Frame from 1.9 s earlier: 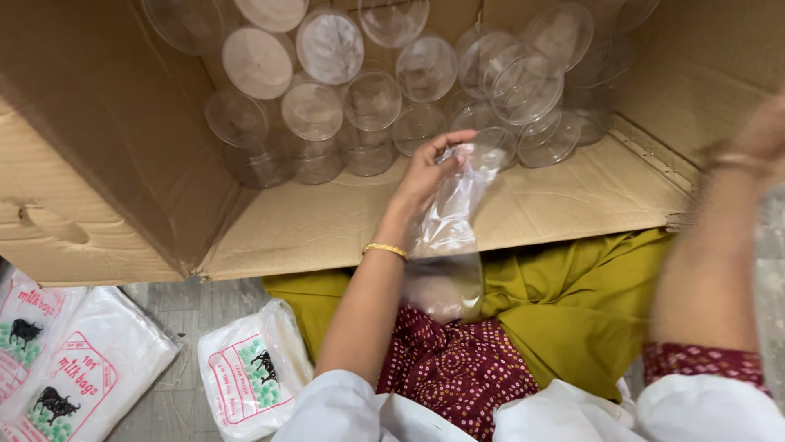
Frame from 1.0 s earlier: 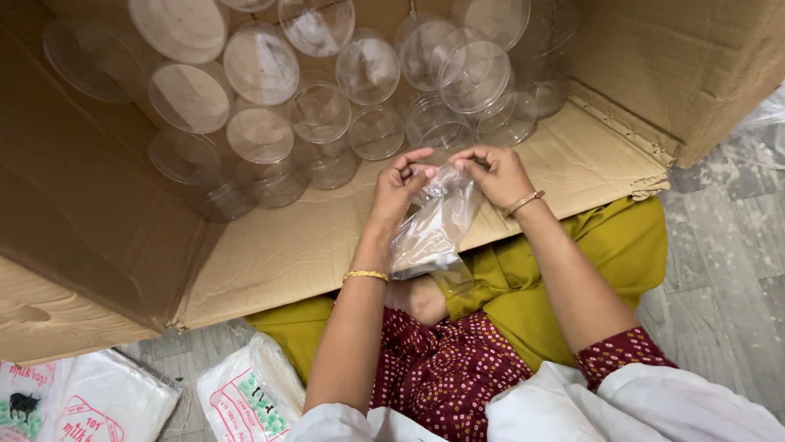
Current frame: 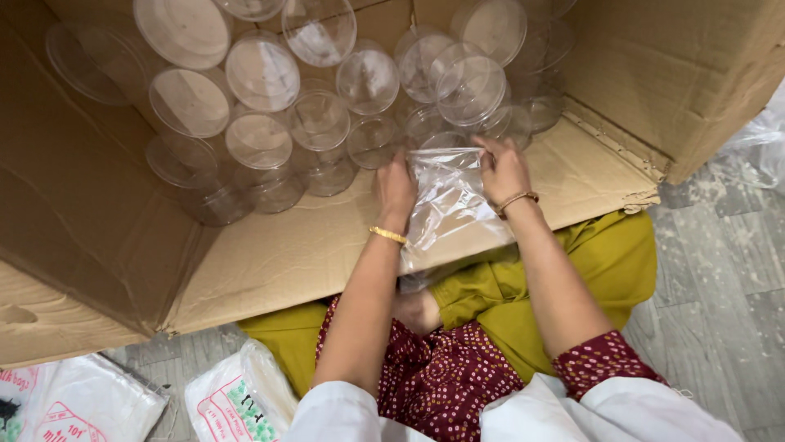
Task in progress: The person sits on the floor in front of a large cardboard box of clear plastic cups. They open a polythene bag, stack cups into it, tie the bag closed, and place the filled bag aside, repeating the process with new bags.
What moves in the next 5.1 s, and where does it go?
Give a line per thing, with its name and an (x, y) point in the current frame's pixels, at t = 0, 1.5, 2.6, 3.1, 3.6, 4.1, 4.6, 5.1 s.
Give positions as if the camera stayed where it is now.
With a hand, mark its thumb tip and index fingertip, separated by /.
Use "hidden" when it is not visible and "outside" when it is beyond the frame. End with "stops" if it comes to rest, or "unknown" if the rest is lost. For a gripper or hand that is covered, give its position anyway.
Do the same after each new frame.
clear polythene bag: (449, 209) (449, 212) (661, 208) hidden hidden hidden hidden hidden
clear plastic cup: (446, 152) (439, 184) (676, 197) hidden hidden hidden hidden hidden
printed packet of milk bags: (240, 399) (240, 399) (240, 399) (240, 399) (240, 399) (263, 390) (329, 282) (333, 284)
left hand: (405, 161)/(405, 143) (400, 165)/(406, 158) (400, 206)/(409, 202) (427, 189)/(431, 190) (346, 197)/(349, 183) (319, 329)/(312, 357) (351, 207)/(358, 227) (356, 211)/(365, 222)
right hand: (484, 155)/(477, 138) (469, 149)/(429, 180) (713, 190)/(687, 189) (695, 132)/(699, 141) unknown

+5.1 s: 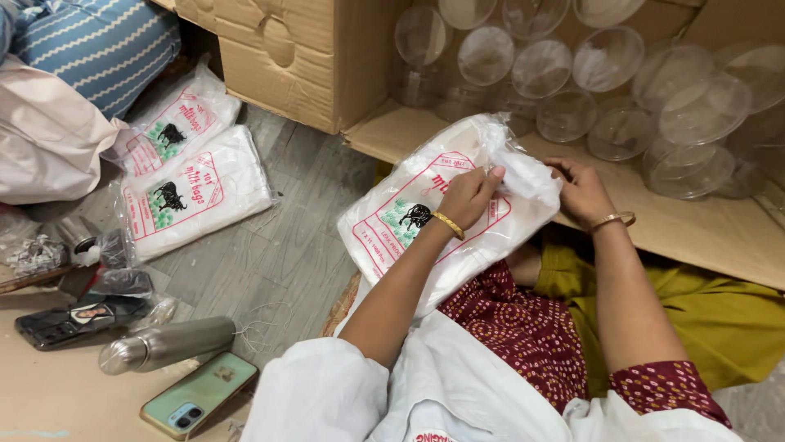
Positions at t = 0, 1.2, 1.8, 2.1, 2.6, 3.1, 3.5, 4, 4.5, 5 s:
printed packet of milk bags: (442, 211) (433, 218) (437, 222) (459, 230) (467, 236) (462, 240) (462, 238) (460, 240) (458, 241) (425, 260)
left hand: (498, 168)/(491, 186) (433, 206)/(415, 166) (359, 192)/(353, 199) (391, 208)/(381, 211) (528, 108)/(526, 100) (522, 149)/(521, 148) (517, 155)/(519, 152) (515, 151)/(516, 149) (512, 159)/(513, 155) (416, 218)/(421, 188)
right hand: (548, 172)/(541, 164) (497, 164)/(482, 160) (520, 183)/(513, 177) (535, 175)/(527, 170) (546, 198)/(536, 173) (536, 197)/(536, 189) (543, 189)/(548, 183) (549, 186)/(549, 180) (551, 186)/(552, 181) (502, 189)/(502, 184)

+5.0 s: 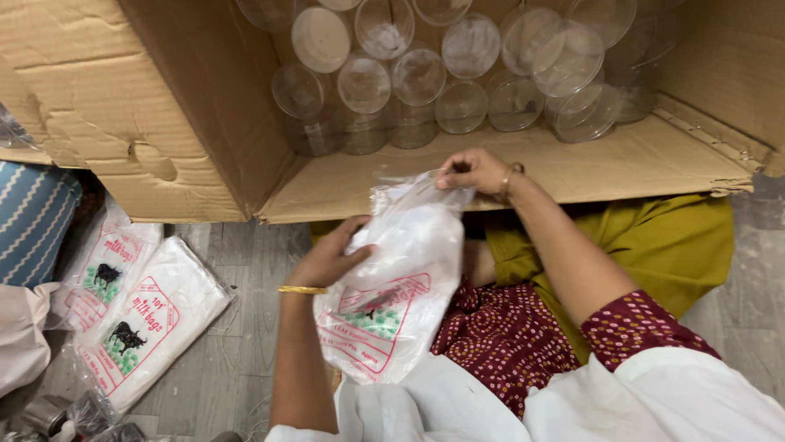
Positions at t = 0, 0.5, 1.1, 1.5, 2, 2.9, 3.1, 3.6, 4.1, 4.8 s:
printed packet of milk bags: (392, 289) (290, 312) stops
clear polythene bag: (420, 193) (392, 187) (399, 194) (403, 201) (416, 182) (425, 194) (422, 200) (430, 194) (449, 188) (450, 179)
clear plastic cup: (411, 126) (411, 126) (411, 126) (411, 126) (411, 126) (411, 126) (410, 137) (412, 144) (460, 153) (457, 145)
left hand: (373, 249)/(367, 218) (403, 154)/(386, 149) (408, 142)/(410, 134) (422, 152)/(417, 149) (432, 141)/(438, 148) (393, 152)/(392, 150) (387, 148)/(391, 150) (389, 153)/(389, 151) (441, 158)/(441, 162) (442, 136)/(449, 132)
right hand: (442, 186)/(440, 181) (424, 160)/(427, 156) (448, 156)/(447, 159) (446, 173)/(445, 171) (471, 117)/(467, 117) (443, 143)/(424, 122) (444, 145)/(423, 128) (447, 147)/(423, 119) (487, 156)/(472, 142) (490, 125)/(457, 137)

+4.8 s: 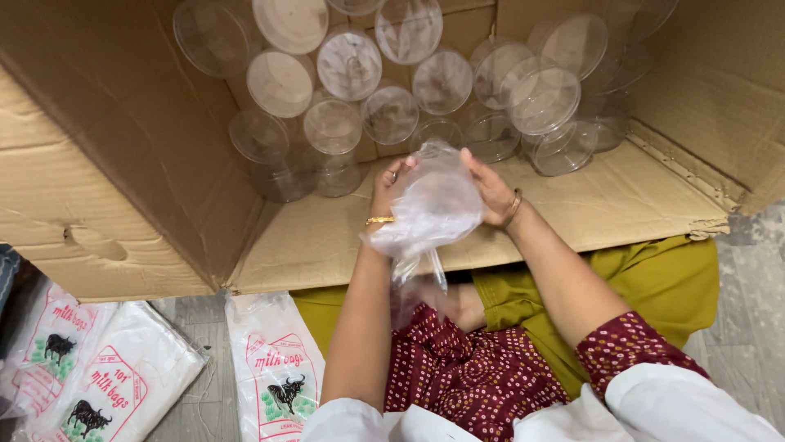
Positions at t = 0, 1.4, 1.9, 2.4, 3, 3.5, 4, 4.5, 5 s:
clear polythene bag: (411, 292) (430, 246) (443, 265) (453, 238) (462, 218) (446, 223) (447, 214) (476, 220) (474, 222)
clear plastic cup: hidden (435, 143) (435, 143) (435, 143) (435, 143) (435, 143) (431, 152) (443, 179) (444, 188)
left hand: (418, 163)/(425, 158) (424, 163)/(433, 157) (431, 172)/(440, 166) (423, 170)/(434, 177) (418, 161)/(413, 174) (404, 163)/(406, 148) (392, 147)/(406, 150) (404, 151)/(426, 164) (437, 171)/(432, 160)
right hand: (466, 151)/(434, 163) (732, 36)/outside (457, 190)/(455, 187) (473, 158)/(466, 168) (481, 153)/(471, 126) (467, 172)/(449, 139) (470, 155)/(466, 139) (469, 157)/(468, 146) (472, 166)/(467, 157)

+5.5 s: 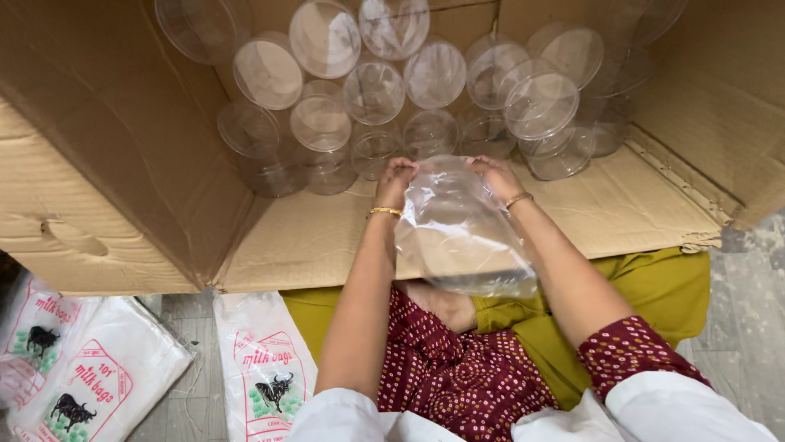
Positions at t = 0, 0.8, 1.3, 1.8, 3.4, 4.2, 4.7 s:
printed packet of milk bags: (264, 366) (264, 366) (264, 366) (264, 366) (286, 342) (359, 331) (385, 296)
clear polythene bag: (459, 228) (421, 213) (435, 204) (446, 206) hidden hidden hidden
left hand: (420, 155)/(416, 151) (406, 156)/(421, 148) (403, 152)/(419, 142) (407, 157)/(419, 156) (279, 282)/(242, 282) (277, 264)/(273, 254) (416, 258)/(383, 223)
right hand: (461, 153)/(456, 154) (461, 157)/(457, 150) (465, 151)/(449, 154) (456, 156)/(445, 151) (534, 102)/(563, 56) (481, 150)/(471, 150) (471, 156)/(464, 147)

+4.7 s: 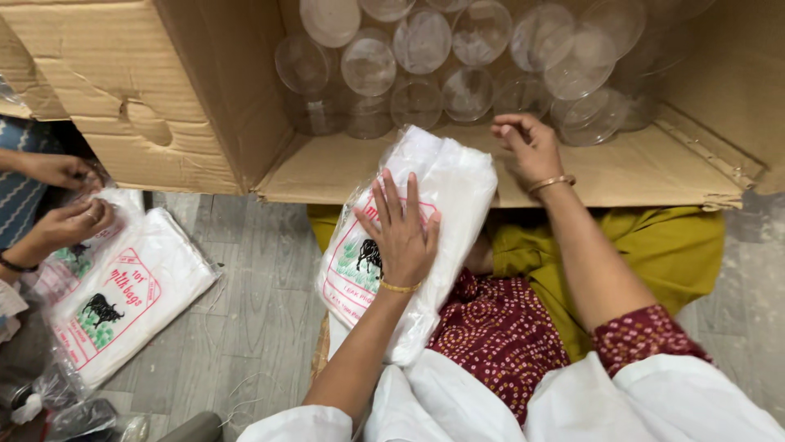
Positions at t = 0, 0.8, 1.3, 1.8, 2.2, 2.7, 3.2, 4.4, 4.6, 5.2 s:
printed packet of milk bags: (405, 243) (381, 263) (387, 272) (364, 303) (268, 311) stops
clear polythene bag: hidden hidden (404, 177) (406, 178) (391, 198) (384, 199) (380, 201) (396, 217) (395, 227) (393, 233)
left hand: (437, 216)/(410, 176) (401, 207)/(390, 177) (381, 120)/(404, 126) (381, 157)/(383, 166) (394, 134)/(397, 128) (364, 128)/(366, 118) (372, 135)/(374, 134) (376, 144)/(390, 133) (325, 115)/(312, 94) (324, 144)/(306, 128)
right hand: (500, 127)/(494, 118) (417, 182)/(420, 164) (418, 183)/(423, 176) (423, 138)/(424, 140) (409, 151)/(408, 144) (405, 153)/(405, 154) (406, 159)/(404, 158) (426, 192)/(424, 198) (437, 182)/(434, 182) (438, 188)/(430, 181)

